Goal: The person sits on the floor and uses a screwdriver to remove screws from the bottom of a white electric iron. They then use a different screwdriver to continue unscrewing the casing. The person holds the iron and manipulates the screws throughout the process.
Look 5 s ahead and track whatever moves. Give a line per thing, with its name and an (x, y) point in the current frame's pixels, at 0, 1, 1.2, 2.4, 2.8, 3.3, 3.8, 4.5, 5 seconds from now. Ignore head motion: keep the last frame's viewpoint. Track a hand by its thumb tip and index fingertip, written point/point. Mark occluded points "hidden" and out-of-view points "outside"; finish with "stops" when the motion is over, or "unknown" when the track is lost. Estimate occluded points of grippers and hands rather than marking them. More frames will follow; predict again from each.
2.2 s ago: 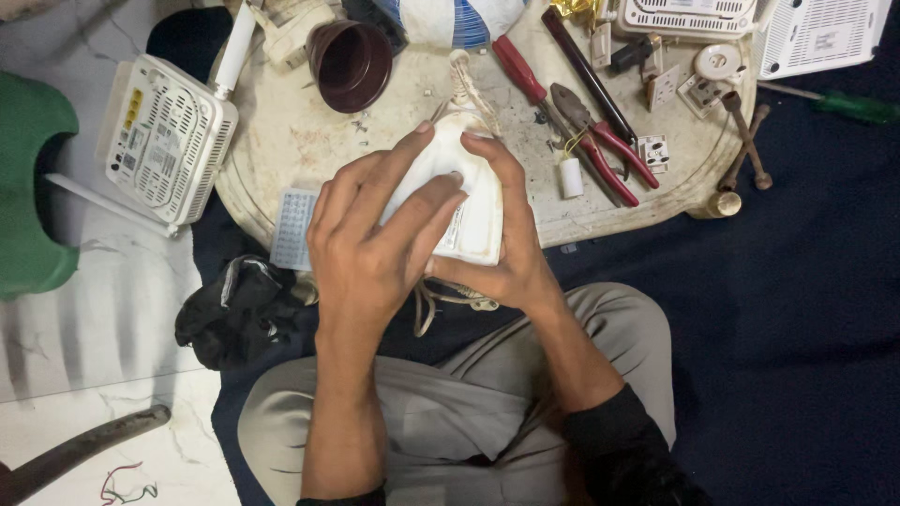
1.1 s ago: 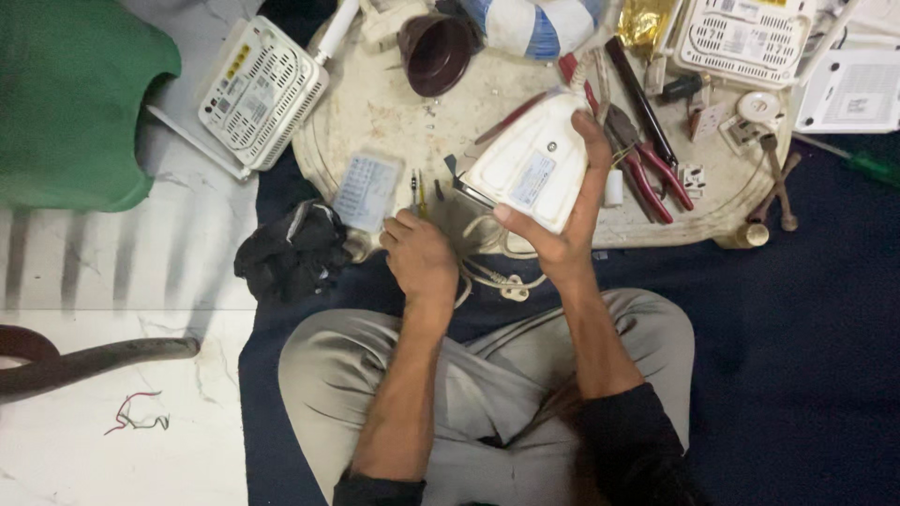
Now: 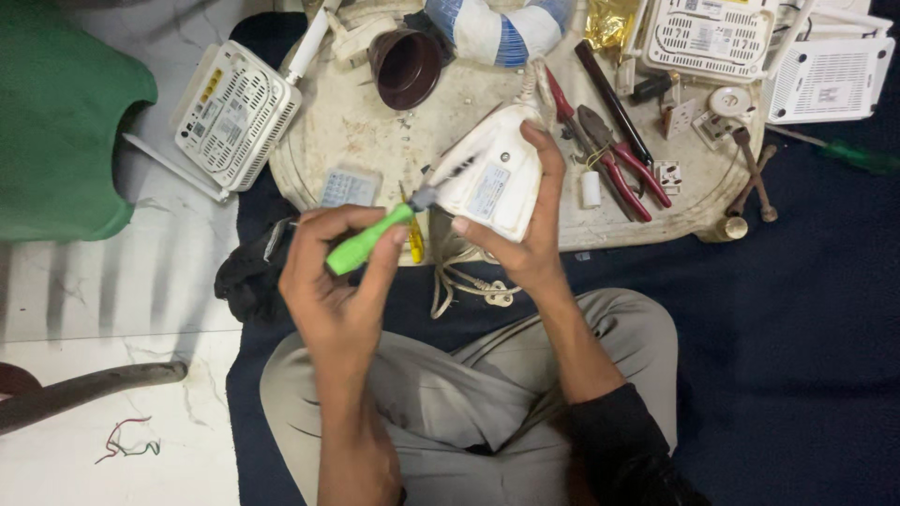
white electric iron: (492, 174) (470, 181) stops
screwdriver with light green and grey handle: (398, 216) (424, 208) (426, 210) (448, 190) (465, 205) (460, 186) (471, 176) stops
left hand: (398, 228)/(372, 216) (440, 211)/(406, 197) (442, 213)/(408, 199) (459, 197)/(435, 153) (477, 203)/(459, 157) (460, 215)/(437, 172) (477, 209)/(462, 183) (489, 205)/(464, 183) (497, 207)/(474, 177)
right hand: (458, 227)/(526, 135) (443, 234)/(500, 136) (443, 236)/(500, 138) (449, 232)/(491, 140) (446, 232)/(498, 142) (449, 239)/(499, 138) (450, 220)/(498, 135) (453, 231)/(501, 138) (451, 231)/(503, 141)

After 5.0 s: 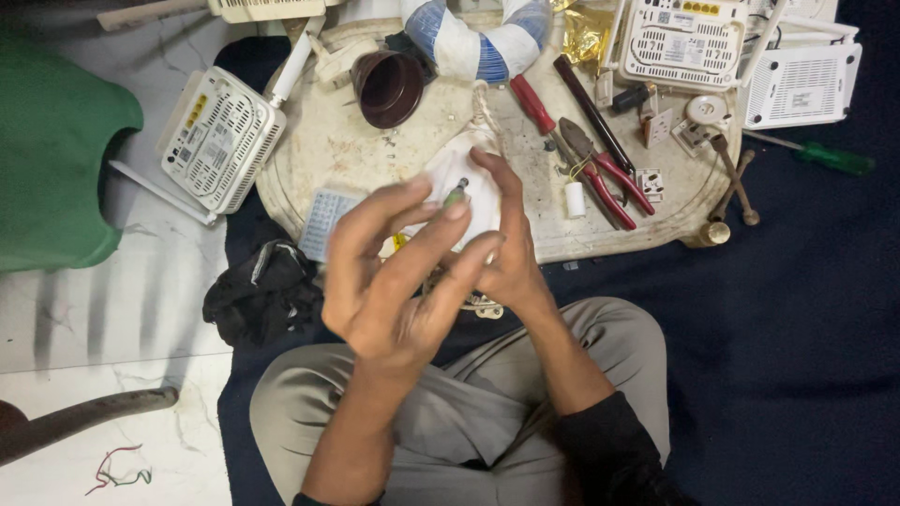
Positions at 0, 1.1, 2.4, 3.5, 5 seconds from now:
left hand: (480, 227)/(454, 201) (480, 229)/(450, 202) (465, 235)/(411, 224) (444, 207)/(431, 172) (451, 223)/(446, 170)

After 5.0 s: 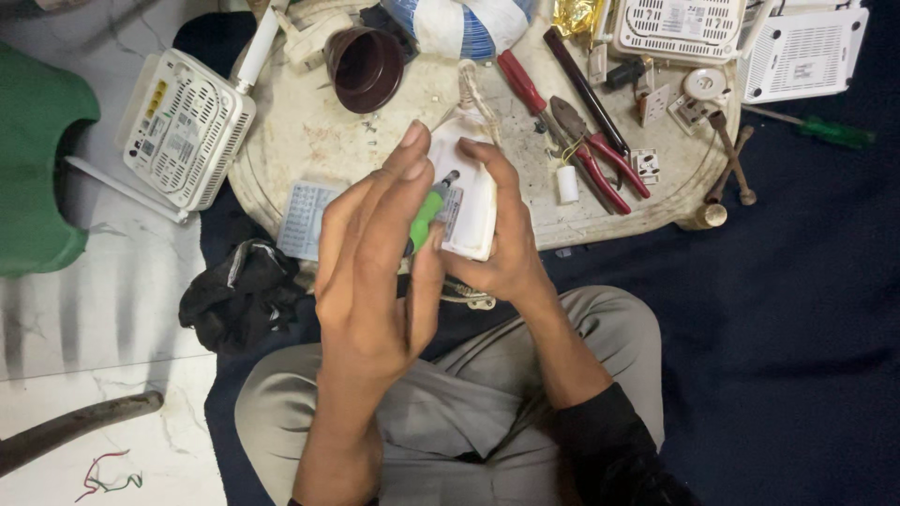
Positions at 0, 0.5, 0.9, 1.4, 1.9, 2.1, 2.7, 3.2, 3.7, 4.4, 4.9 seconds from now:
white electric iron: (453, 188) (428, 203) (421, 206) (428, 198) (432, 195) stops
screwdriver with light green and grey handle: (430, 209) (396, 259) (377, 270) (407, 223) (416, 219) (420, 218) (424, 213) (428, 210) (431, 215) (433, 209) (437, 211)
left hand: (432, 222)/(421, 165) (410, 264)/(375, 258) (387, 274)/(368, 263) (396, 281)/(388, 252) (414, 282)/(409, 250) (419, 275)/(411, 248) (410, 278)/(407, 245) (408, 278)/(412, 239) (430, 243)/(402, 252) (412, 269)/(408, 246) (425, 260)/(407, 246)
right hand: (435, 243)/(473, 142) (418, 263)/(455, 160) (410, 264)/(434, 173) (423, 254)/(443, 166) (425, 247)/(445, 164) (427, 244)/(447, 161) (425, 250)/(449, 158) (426, 247)/(453, 157) stops

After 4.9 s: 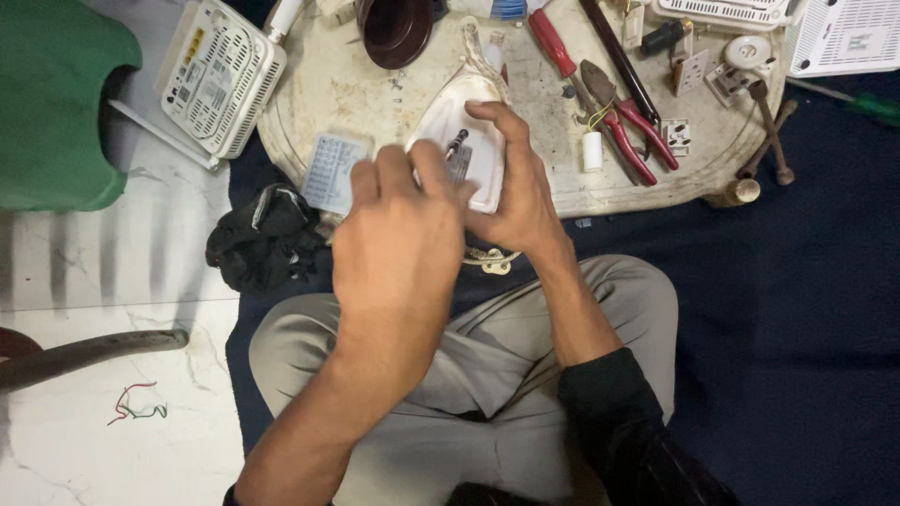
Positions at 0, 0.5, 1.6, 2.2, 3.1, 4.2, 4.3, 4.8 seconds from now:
white electric iron: (460, 141) (451, 137) (471, 135) (462, 135) (464, 126) (463, 116) (465, 116) (478, 136)
screwdriver with light green and grey handle: (454, 146) (454, 148) (470, 139) hidden hidden hidden hidden (473, 138)
left hand: (440, 196)/(423, 180) (449, 210)/(449, 190) (458, 193)/(443, 177) (433, 186)/(435, 157) (449, 188)/(449, 164) (466, 203)/(481, 147) (473, 206)/(481, 160) (437, 192)/(428, 156)
right hand: (449, 195)/(482, 104) (444, 197)/(475, 112) (458, 183)/(499, 101) (447, 192)/(485, 101) (449, 189)/(492, 101) (456, 185)/(476, 124) (455, 182)/(494, 103) (454, 193)/(501, 102)

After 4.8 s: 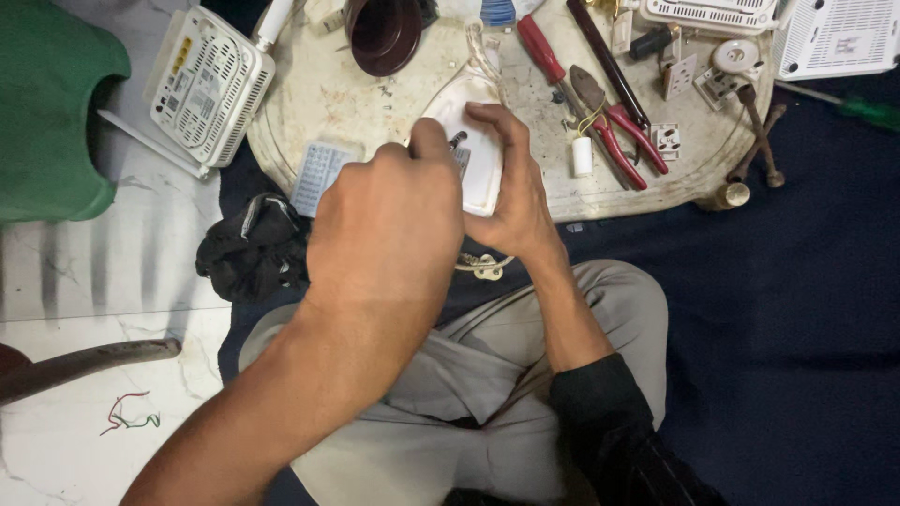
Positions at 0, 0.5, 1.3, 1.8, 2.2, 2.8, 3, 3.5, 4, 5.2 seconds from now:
white electric iron: (463, 141) (460, 119) (434, 126) (436, 141) (461, 139) (453, 142) (457, 141) (472, 131) (500, 110) (487, 95)
screwdriver with light green and grey handle: (454, 143) hidden hidden (448, 157) (453, 153) (463, 147) (466, 148) (369, 146) (425, 143) (427, 128)
left hand: (419, 198)/(409, 162) (426, 226)/(445, 175) (426, 201)/(425, 183) (445, 221)/(442, 199) (433, 193)/(421, 170) (437, 213)/(442, 197) (439, 211)/(437, 191) (397, 167)/(375, 141) (431, 159)/(426, 123) (439, 141)/(427, 107)
right hand: (440, 198)/(484, 105) (455, 186)/(470, 143) (419, 201)/(455, 123) (434, 200)/(437, 176) (439, 204)/(486, 109) (447, 186)/(494, 114) (452, 187)/(495, 115) (442, 194)/(514, 89) (468, 179)/(532, 89) (471, 171)/(558, 64)

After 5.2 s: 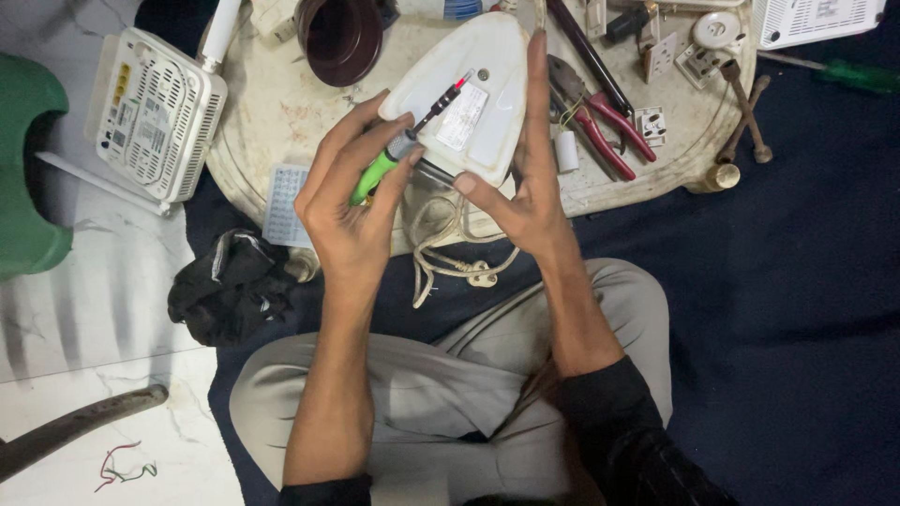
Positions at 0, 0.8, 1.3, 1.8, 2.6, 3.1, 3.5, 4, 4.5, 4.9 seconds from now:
white electric iron: (464, 101) (459, 109) (451, 107) (465, 108) (478, 105) (476, 107) (493, 103) (505, 107) (494, 111) (490, 114)
screwdriver with light green and grey handle: (401, 145) (368, 144) (355, 132) (389, 146) (399, 136) (395, 143) (352, 135) (387, 142) (401, 125) (419, 115)
left hand: (415, 157)/(399, 123) (395, 152)/(376, 116) (382, 142)/(360, 108) (409, 158)/(391, 115) (412, 154)/(396, 109) (411, 159)/(395, 114) (381, 148)/(369, 107) (404, 149)/(384, 105) (421, 135)/(412, 98) (432, 129)/(420, 94)
right hand: (453, 184)/(539, 59) (445, 193)/(534, 75) (438, 195)/(528, 72) (440, 176)/(532, 71) (451, 170)/(486, 112) (451, 171)/(485, 117) (464, 154)/(509, 104) (503, 142)/(558, 89) (480, 142)/(533, 97) (477, 146)/(526, 98)

